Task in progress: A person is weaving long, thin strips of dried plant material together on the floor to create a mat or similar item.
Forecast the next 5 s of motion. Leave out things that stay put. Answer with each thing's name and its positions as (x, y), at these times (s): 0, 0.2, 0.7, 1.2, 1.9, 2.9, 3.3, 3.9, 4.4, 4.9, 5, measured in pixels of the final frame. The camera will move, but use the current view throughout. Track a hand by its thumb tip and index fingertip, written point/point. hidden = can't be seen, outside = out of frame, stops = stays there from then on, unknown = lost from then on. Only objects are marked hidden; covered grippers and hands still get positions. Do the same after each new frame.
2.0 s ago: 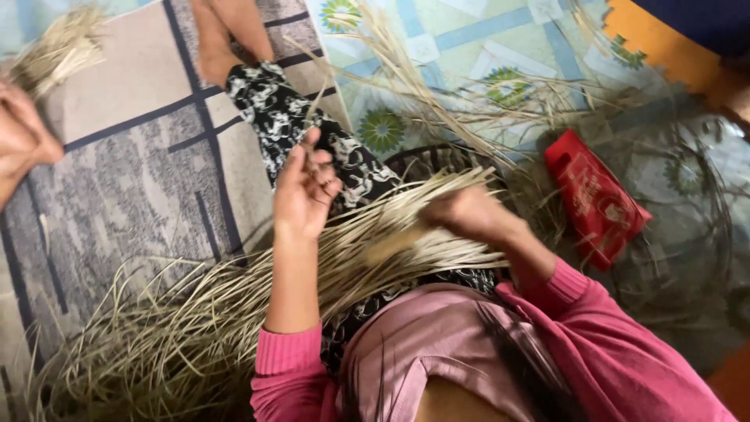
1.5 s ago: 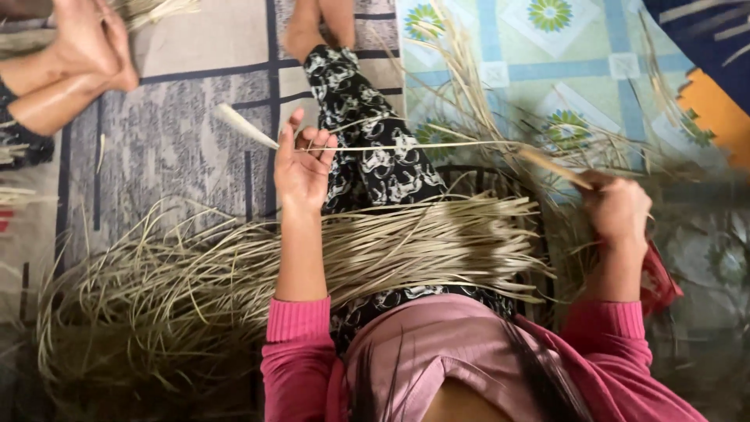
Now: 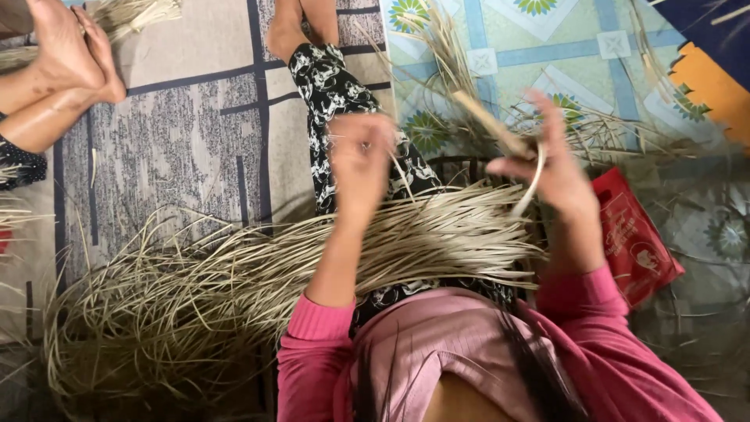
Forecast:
flat bamboo scraper stick: (492, 124) (479, 133) (448, 154) (400, 146) (406, 146) (379, 175) (374, 184) (428, 133) (402, 179) (419, 143) (455, 108)
long thin dried leaf strips: (401, 176) (343, 94) (429, 152) (438, 151) (423, 173) (403, 176) (405, 175) (425, 188) (413, 182) (422, 195) (442, 179)
left hand: (387, 130)/(387, 131) (261, 105)/(267, 102) (419, 159)/(415, 137) (415, 166)/(417, 162) (412, 197)/(416, 202) (380, 196)/(384, 199) (396, 194)/(394, 198) (405, 219)/(408, 209) (402, 207)/(400, 201) (403, 223)/(407, 214) (403, 234)/(408, 224)
right hand: (511, 176)/(529, 98) (577, 189)/(602, 140) (477, 180)/(460, 157) (423, 176)/(414, 150) (434, 165)/(430, 150) (408, 197)/(395, 180) (401, 203)/(388, 185) (432, 154)/(432, 142) (427, 186)/(433, 199) (447, 159)/(450, 176) (476, 132)/(477, 150)

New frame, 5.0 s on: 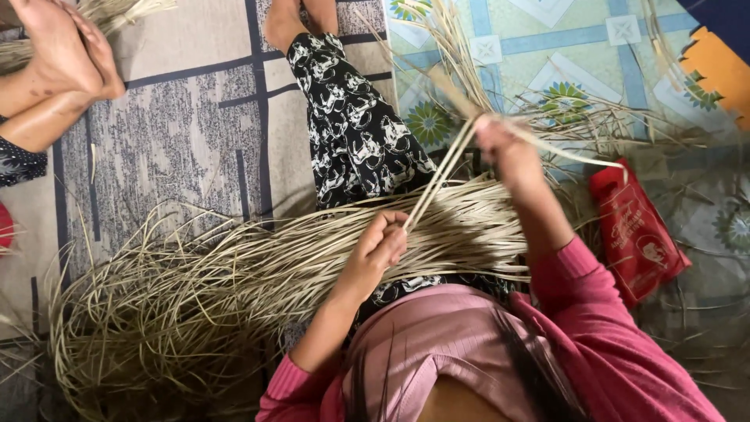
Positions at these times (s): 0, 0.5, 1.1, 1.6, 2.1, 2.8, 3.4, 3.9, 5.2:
flat bamboo scraper stick: (456, 96) (428, 155) (386, 167) (410, 138) (551, 49) (405, 161) (394, 158) (454, 99) (392, 147)
long thin dried leaf strips: (443, 171) (421, 162) (421, 162) (441, 148) (450, 159) (439, 161) (436, 152) (443, 175) (435, 160)
left hand: (402, 228)/(408, 218) (416, 175)/(421, 164) (402, 188)/(404, 187) (416, 196)/(421, 198) (405, 221)/(405, 227) (415, 187)/(415, 195) (416, 193)/(411, 200) (407, 239)/(413, 249) (397, 204)/(402, 212)
right hand: (479, 122)/(480, 140) (453, 169)/(431, 182) (411, 192)/(399, 169) (432, 167)/(430, 148) (555, 81)/(539, 83) (433, 187)/(419, 188) (425, 182)/(413, 173) (469, 127)/(465, 119) (418, 178)/(411, 183)

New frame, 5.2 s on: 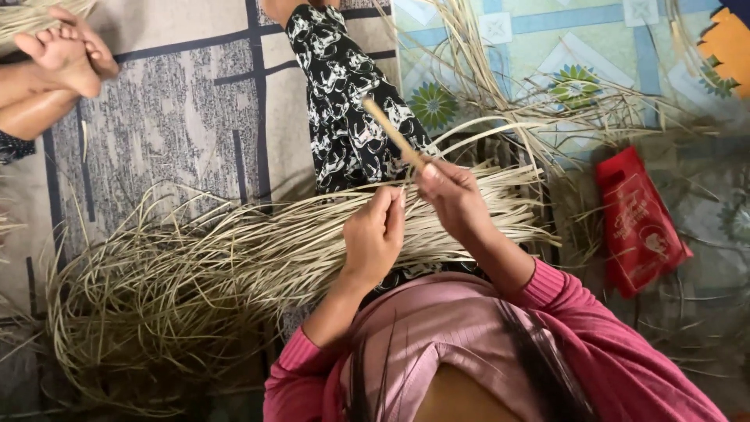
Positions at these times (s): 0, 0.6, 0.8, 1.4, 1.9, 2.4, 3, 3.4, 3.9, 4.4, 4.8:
flat bamboo scraper stick: (395, 136) (533, 26) (494, 55) (382, 139) (425, 96) (482, 56) (398, 148) (387, 142) (494, 71) (408, 132) (385, 148)
long thin dried leaf strips: (439, 150) (459, 140) (455, 92) (428, 142) (421, 159) (399, 103) (346, 170) (353, 183) (432, 146) (402, 144) (425, 148)
left hand: (399, 196)/(404, 205) (368, 229)/(373, 231) (355, 201)/(356, 205) (394, 180)/(401, 186) (386, 205)/(395, 211) (357, 149)/(356, 152) (393, 175)/(393, 176) (397, 183)/(397, 179) (361, 194)/(363, 183) (378, 157)/(380, 153) (390, 179)/(393, 178)
right hand: (422, 170)/(414, 174) (550, 66)/(564, 86) (645, 1)/(651, 1) (417, 169)/(410, 179) (447, 123)/(442, 132) (504, 83)/(490, 95) (422, 164)/(409, 176) (416, 169)/(403, 163) (507, 90)/(506, 108) (445, 162)/(437, 175) (418, 171)/(399, 164)

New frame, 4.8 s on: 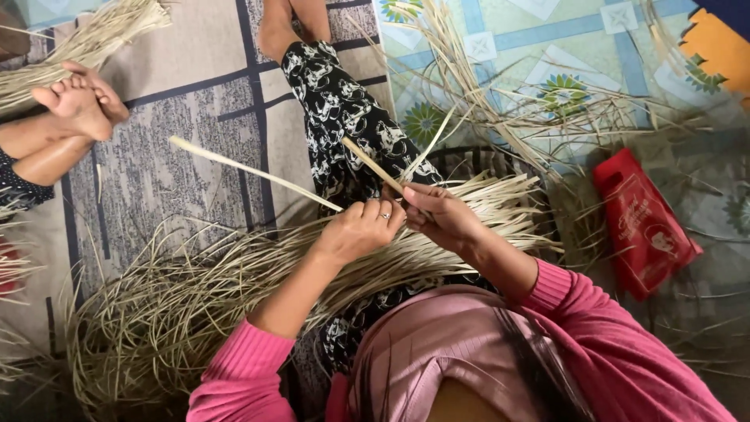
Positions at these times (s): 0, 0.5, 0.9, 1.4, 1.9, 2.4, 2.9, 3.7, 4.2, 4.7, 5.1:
flat bamboo scraper stick: (376, 169) (488, 74) (397, 154) (357, 175) (348, 186) (433, 98) (347, 222) (411, 123) (341, 208) (361, 194) (405, 144)
long thin dried leaf strips: (412, 166) (417, 167) (362, 145) (380, 173) (394, 171) (403, 182) (375, 197) (386, 205) (388, 191) (401, 185) (406, 207)
left hand: (381, 198)/(384, 198) (341, 226)/(343, 219) (343, 184)/(351, 187) (357, 208)/(362, 215) (365, 208)/(374, 219) (352, 262)/(356, 273) (358, 236)/(371, 239) (337, 275)/(348, 282) (356, 234)/(351, 227) (381, 225)/(388, 227) (383, 246)/(390, 256)
right hand: (409, 188)/(391, 183) (503, 88)/(503, 100) (426, 184)/(408, 184) (385, 197)/(362, 188) (383, 206)/(371, 191) (448, 125)/(438, 123) (388, 230)/(374, 236) (435, 149)/(422, 138) (375, 225)/(361, 219) (393, 217)/(380, 204) (430, 170)/(421, 157)

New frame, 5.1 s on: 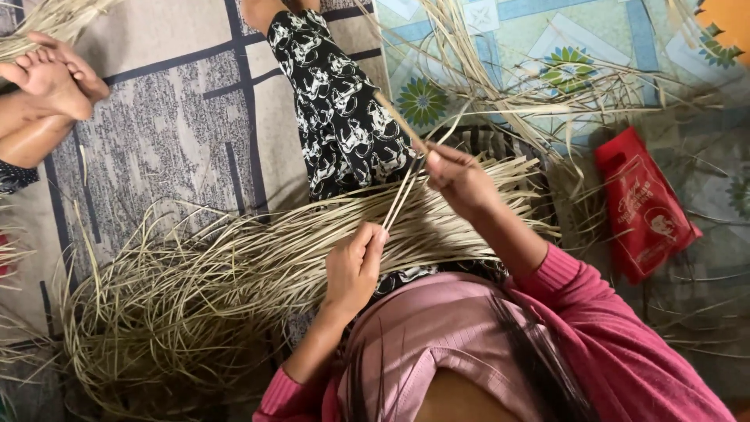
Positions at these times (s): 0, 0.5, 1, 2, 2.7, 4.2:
flat bamboo scraper stick: (402, 124) (505, 5) (383, 146) (440, 72) (399, 170) (416, 119)
long thin dried leaf strips: (403, 192) (424, 133) (373, 166) (412, 162) (342, 195) (460, 126)
left hand: (379, 234)/(386, 245) (343, 248)/(349, 252) (363, 185)/(375, 193) (366, 228)/(369, 236) (396, 195)/(395, 189) (317, 246)/(287, 220)
right hand: (429, 153)/(419, 138) (519, 17)/(510, 18) (425, 167)/(422, 180) (471, 92)/(459, 97) (427, 191)/(423, 205) (446, 156)/(433, 138)

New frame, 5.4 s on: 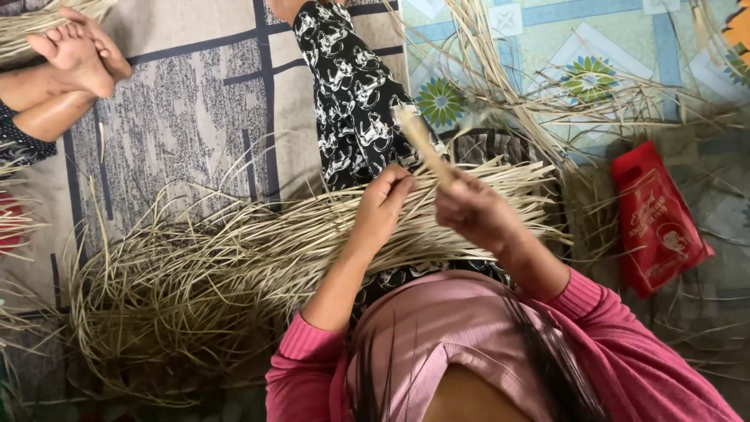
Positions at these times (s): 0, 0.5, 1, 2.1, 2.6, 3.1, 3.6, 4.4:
flat bamboo scraper stick: (424, 147) (436, 140) (447, 134) (404, 150) (469, 97) (469, 130) (410, 156) (472, 106)
long thin dried leaf strips: (424, 173) (477, 71) (392, 125) (444, 158) (447, 169) (414, 150) (443, 159) (455, 168)
left hand: (411, 183)/(415, 188) (350, 155)/(356, 161) (387, 142)/(391, 151) (414, 192)/(423, 208) (404, 211)/(413, 221) (404, 173)/(410, 180) (421, 184)/(431, 194) (411, 219)/(421, 229)
right hand: (459, 181)/(441, 164) outside (477, 168)/(455, 144) (424, 186)/(423, 187) (490, 122)/(486, 130) (489, 173)/(481, 176) (439, 194)/(425, 170) (499, 133)/(498, 119)

